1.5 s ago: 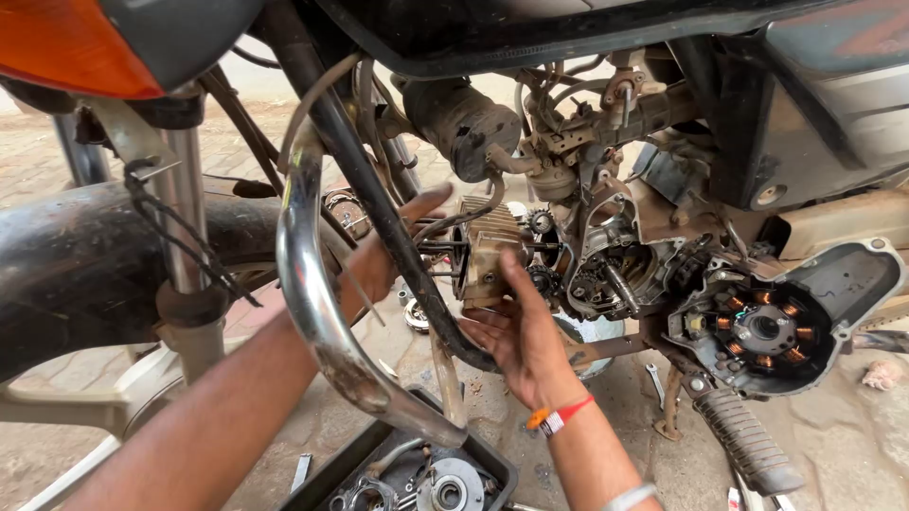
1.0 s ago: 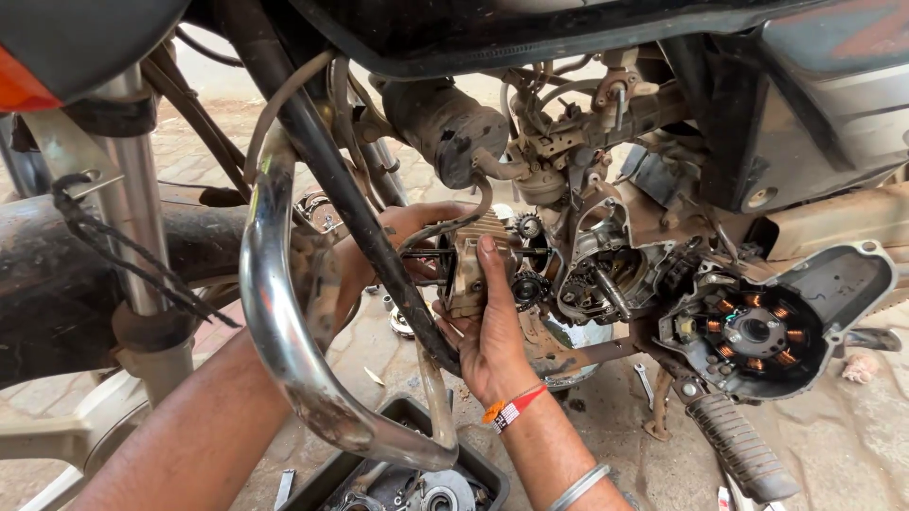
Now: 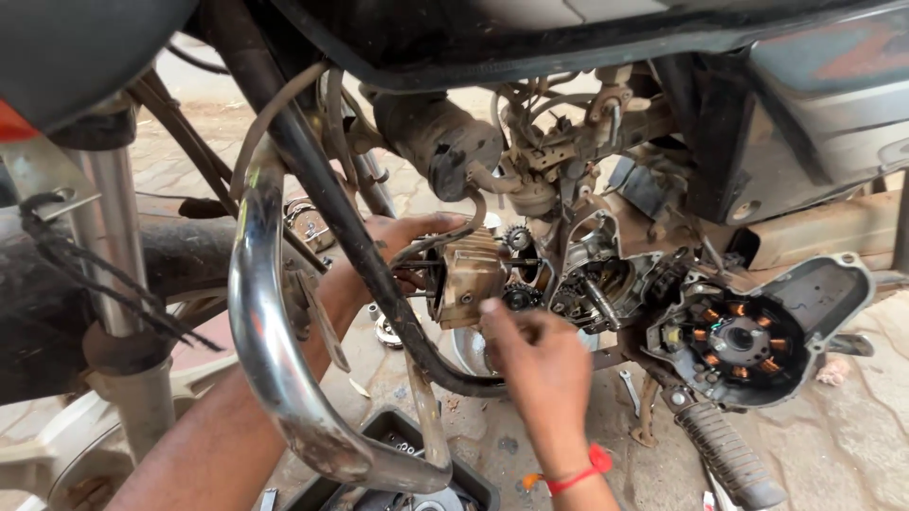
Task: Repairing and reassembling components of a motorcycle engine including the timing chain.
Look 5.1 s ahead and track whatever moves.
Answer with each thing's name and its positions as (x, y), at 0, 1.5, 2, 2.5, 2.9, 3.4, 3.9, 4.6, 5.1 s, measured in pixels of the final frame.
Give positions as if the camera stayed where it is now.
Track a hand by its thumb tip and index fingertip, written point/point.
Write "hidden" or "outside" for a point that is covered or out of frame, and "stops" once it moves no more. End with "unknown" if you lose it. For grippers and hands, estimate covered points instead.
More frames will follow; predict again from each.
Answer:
finned metal cylinder block: (467, 278) (471, 272) (470, 273) (469, 274) (464, 268) (463, 260) (456, 275) stops
left hand: (450, 221)/(439, 248) (444, 221)/(454, 223) (475, 306)/(447, 254) (472, 300)/(453, 242) (464, 306)/(437, 236) (459, 302)/(438, 229) (453, 303)/(439, 216) (452, 300)/(423, 247) (433, 299)/(416, 242)
right hand: (486, 304)/(505, 335) outside (475, 326)/(465, 327) (468, 312)/(459, 309) (461, 314)/(451, 325) (445, 318)/(438, 327) (493, 261)/(459, 272) (491, 261)/(459, 266) (491, 263)/(455, 274)

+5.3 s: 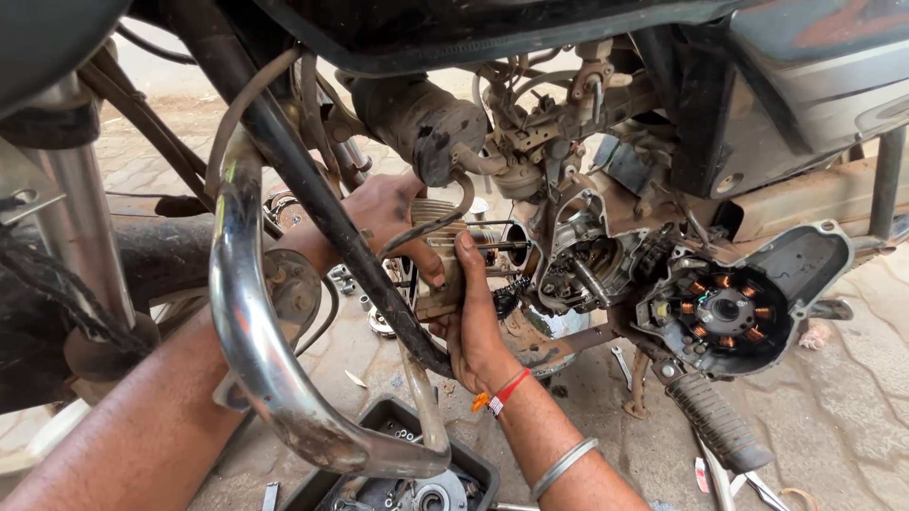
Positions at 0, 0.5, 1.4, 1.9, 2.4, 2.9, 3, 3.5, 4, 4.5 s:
finned metal cylinder block: (439, 257) (417, 253) (409, 258) (378, 258) (369, 258) (370, 260) (366, 260) (369, 253) (365, 264) (395, 264)
left hand: (413, 275)/(399, 218) (418, 261)/(410, 199) (386, 214)/(414, 241) (353, 222)/(372, 231) (351, 217)/(357, 238) (347, 221)/(344, 243) (342, 225)/(351, 248) (350, 219)/(361, 230) (338, 220)/(338, 244) (368, 256)/(386, 225)
right hand: (469, 241)/(439, 247) (438, 237)/(402, 254) (451, 239)/(414, 261) (426, 250)/(408, 284) (414, 260)/(406, 294) (412, 264)/(384, 284) (412, 267)/(393, 283) (428, 240)/(400, 259) (413, 251)/(396, 284) (440, 250)/(411, 267)

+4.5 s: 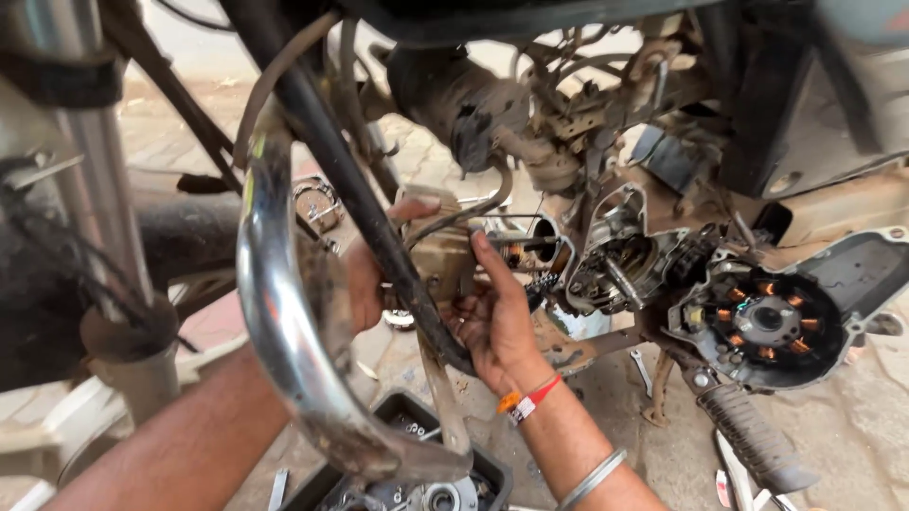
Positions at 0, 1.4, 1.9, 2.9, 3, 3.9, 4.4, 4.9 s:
finned metal cylinder block: (433, 248) (360, 483) (368, 502) (398, 490) (397, 493) (411, 500) (411, 496) outside
left hand: (409, 239)/(425, 207) (359, 431)/(395, 456) (366, 453)/(400, 473) (388, 509)/(389, 474) (389, 509)/(390, 477) (411, 509)/(408, 479) outside/(408, 500) (414, 488)/(378, 502)
right hand: (482, 237)/(448, 253) (438, 262)/(427, 264) (437, 268)/(430, 269) (459, 279)/(448, 262) (454, 279)/(440, 262) (444, 277)/(439, 271) (445, 283)/(445, 269) (509, 293)/(494, 272)

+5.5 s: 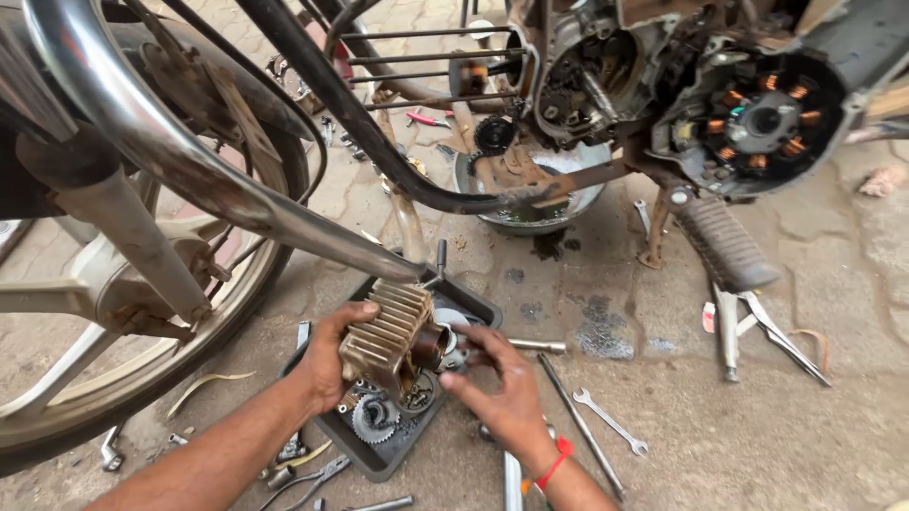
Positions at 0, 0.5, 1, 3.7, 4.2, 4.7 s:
black chain guide roller: (493, 135) (493, 135) (493, 135) hidden (489, 130) (547, 148)
left hand: (367, 310)/(393, 317) (360, 301)/(426, 315) (359, 300)/(410, 314) unknown
right hand: (448, 377)/(458, 338) (438, 402)/(466, 325) (462, 372)/(471, 355) (502, 132)/(492, 80) (502, 137)/(503, 102) (523, 150)/(527, 120)

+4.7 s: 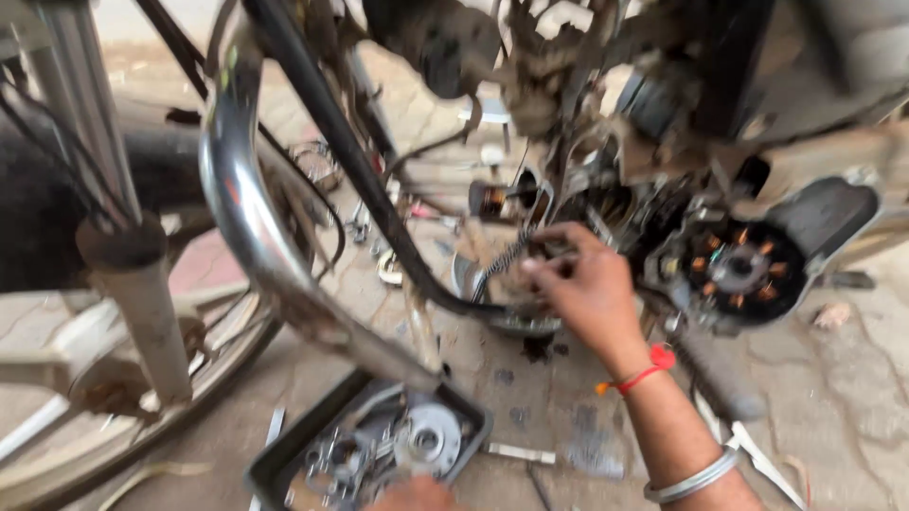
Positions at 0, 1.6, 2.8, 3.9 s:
left hand: outside (411, 335)/(397, 325) outside (571, 364)/(538, 349)
right hand: (528, 265)/(532, 238) (551, 436)/(563, 436) (573, 197)/(598, 177) (569, 197)/(601, 182)

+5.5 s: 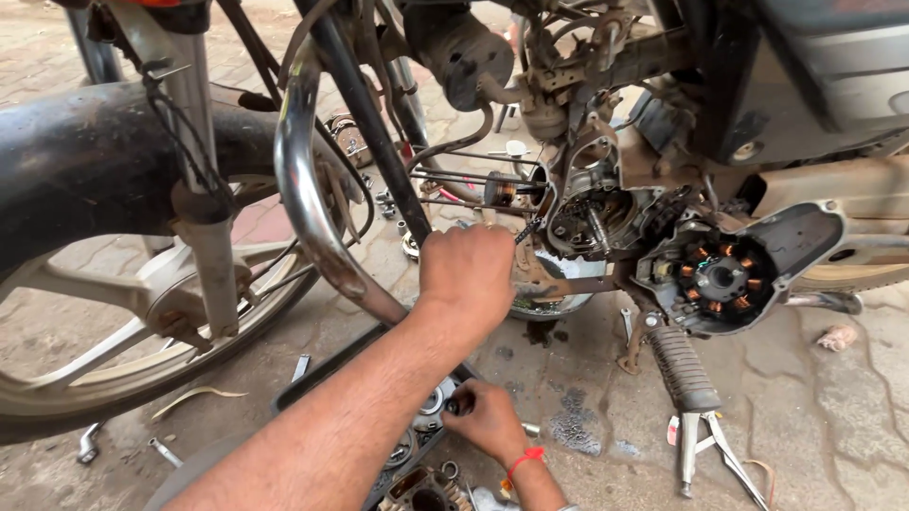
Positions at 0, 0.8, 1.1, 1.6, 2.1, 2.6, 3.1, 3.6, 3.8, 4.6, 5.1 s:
timing chain: (527, 230) (529, 224) (529, 230) (537, 191) (535, 191) (543, 189) stops
left hand: (491, 274)/(490, 266) (524, 246)/(510, 223) (524, 265)/(520, 226) (534, 205)/(531, 190) (529, 223)/(528, 203) (533, 198)/(534, 186) (539, 195)/(537, 186) (541, 195)/(536, 187) (541, 194)/(537, 185) (541, 195)/(537, 186) (548, 197)/(542, 187)
right hand: (447, 408)/(459, 395) (624, 260)/(631, 261) (590, 215)/(612, 197) (585, 205)/(602, 204) (592, 199)/(605, 200) (583, 215)/(616, 200) (578, 219)/(586, 219) (576, 219)/(579, 227) (597, 230)/(594, 228) (577, 212)/(598, 198) (583, 212)/(592, 198)

